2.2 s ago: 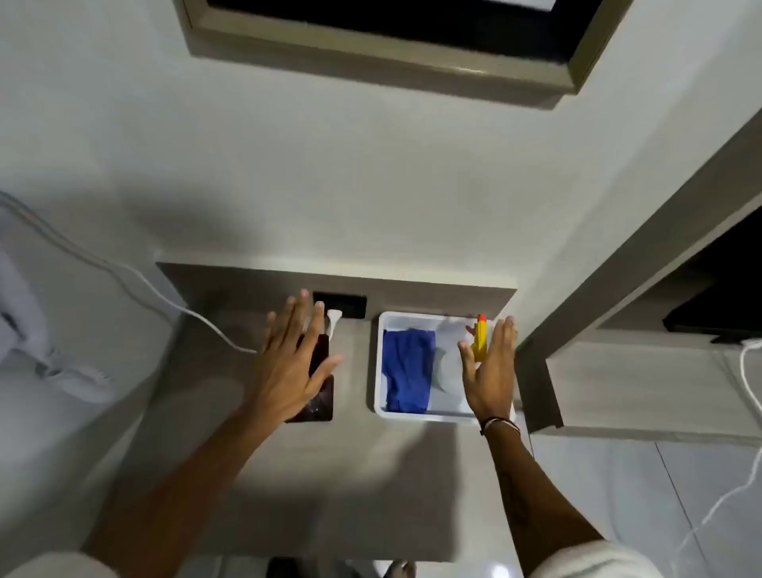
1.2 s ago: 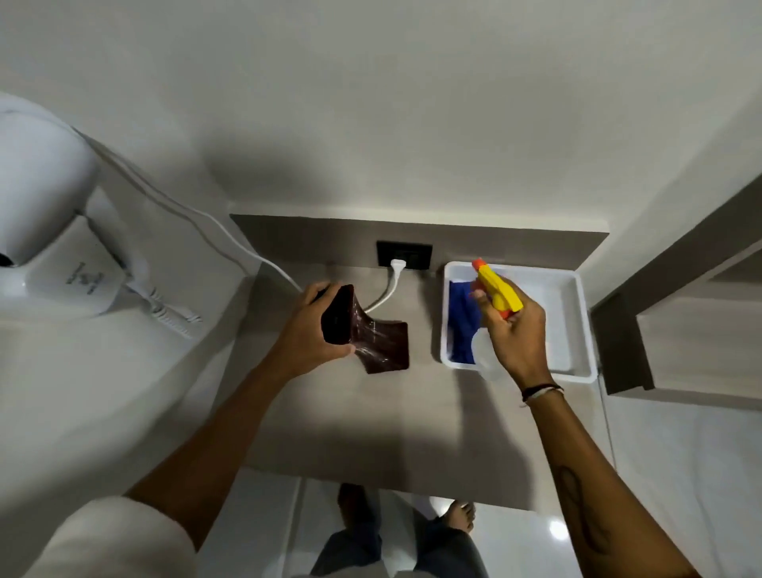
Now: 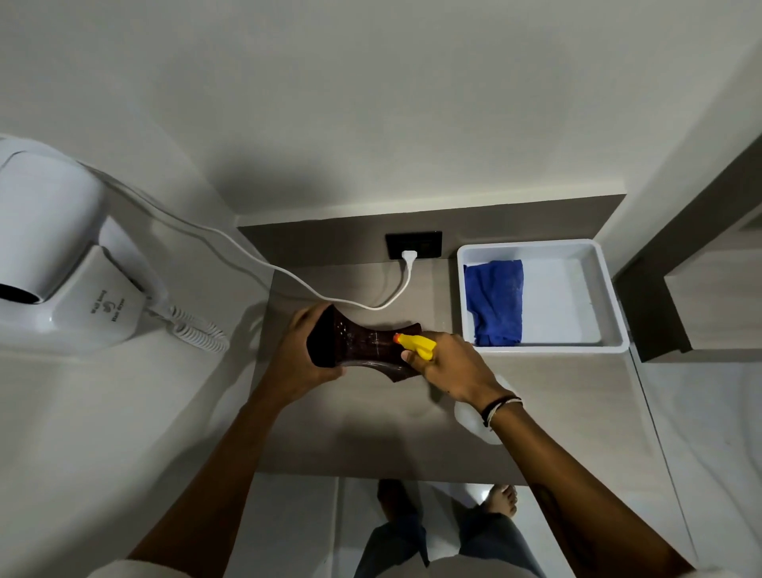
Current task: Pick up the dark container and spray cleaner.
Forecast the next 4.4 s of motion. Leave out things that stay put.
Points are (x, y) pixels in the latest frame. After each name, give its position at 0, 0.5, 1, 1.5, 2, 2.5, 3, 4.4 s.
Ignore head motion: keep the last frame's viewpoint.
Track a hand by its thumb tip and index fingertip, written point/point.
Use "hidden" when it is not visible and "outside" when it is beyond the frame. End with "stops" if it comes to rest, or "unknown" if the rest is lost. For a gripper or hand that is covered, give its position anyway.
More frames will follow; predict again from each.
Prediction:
dark red hourglass-shaped container: (364, 346) (362, 358) (358, 345) (363, 349) (373, 355) (363, 343) (363, 347) (380, 353)
spray bottle with yellow nozzle: (460, 387) (472, 395) (441, 391) (475, 393) (472, 395) (435, 398) (465, 409) (545, 341)
left hand: (344, 373)/(328, 307) (338, 348)/(315, 335) (347, 366)/(327, 309) (335, 385)/(317, 319) (351, 339)/(336, 329) (351, 375)/(337, 314) (341, 390)/(330, 318) (365, 352)/(356, 311)
right hand: (403, 351)/(414, 347) (414, 353)/(414, 339) (381, 357)/(377, 343) (415, 354)/(428, 351) (410, 356)/(405, 335) (380, 362)/(386, 350) (411, 361)/(427, 365) (525, 303)/(532, 288)

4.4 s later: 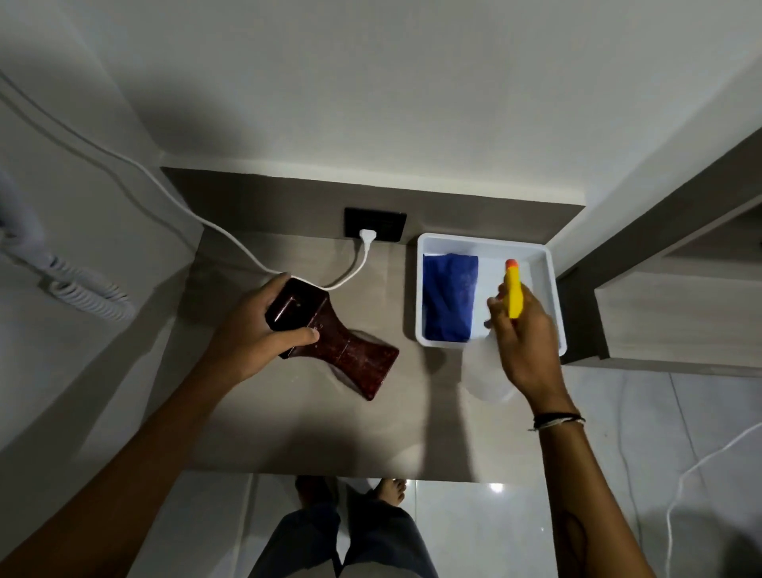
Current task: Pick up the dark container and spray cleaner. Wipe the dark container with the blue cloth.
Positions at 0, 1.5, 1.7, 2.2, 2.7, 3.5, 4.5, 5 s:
dark red hourglass-shaped container: (333, 340) (343, 342) (338, 341) (306, 345) (283, 348) (285, 346) (294, 342) (301, 348)
spray bottle with yellow nozzle: (501, 340) (528, 294) stops
blue cloth: (450, 297) (450, 297) (449, 290) (450, 333) (262, 355) (290, 343) (321, 346) (262, 341)
left hand: (316, 337)/(309, 288) (357, 377)/(341, 292) (341, 374)/(340, 296) (288, 375)/(286, 298) (246, 384)/(246, 303) (259, 384)/(262, 304) (273, 382)/(274, 307) (266, 376)/(257, 309)
right hand: (491, 300)/(498, 285) (426, 298)/(441, 263) (435, 307)/(446, 263) (466, 343)/(468, 312) (277, 398)/(274, 333) (302, 392)/(291, 334) (321, 373)/(336, 320) (276, 401)/(267, 330)

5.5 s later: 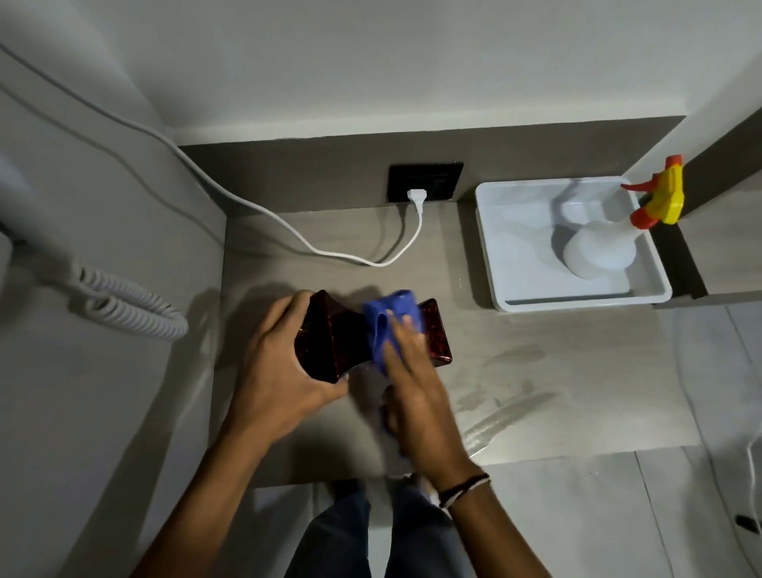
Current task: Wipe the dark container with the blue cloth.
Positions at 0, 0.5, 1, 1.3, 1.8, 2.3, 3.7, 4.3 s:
dark red hourglass-shaped container: (362, 337) (404, 325) (412, 320) (426, 320) (397, 318) (409, 316) (416, 322) (403, 330)
blue cloth: (392, 335) (479, 362) (477, 336) (388, 324) (430, 323) (469, 338) (377, 315) (443, 330)
left hand: (347, 384)/(320, 301) (398, 337)/(325, 267) (394, 371)/(369, 267) (390, 355)/(374, 286) (378, 364)/(363, 284) (379, 363)/(368, 284) (368, 364)/(367, 315) (376, 380)/(365, 289)
right hand: (393, 372)/(377, 320) (482, 366)/(473, 322) (490, 334)/(487, 288) (409, 377)/(396, 304) (441, 377)/(432, 308) (485, 368)/(489, 310) (392, 390)/(375, 309) (461, 395)/(446, 324)

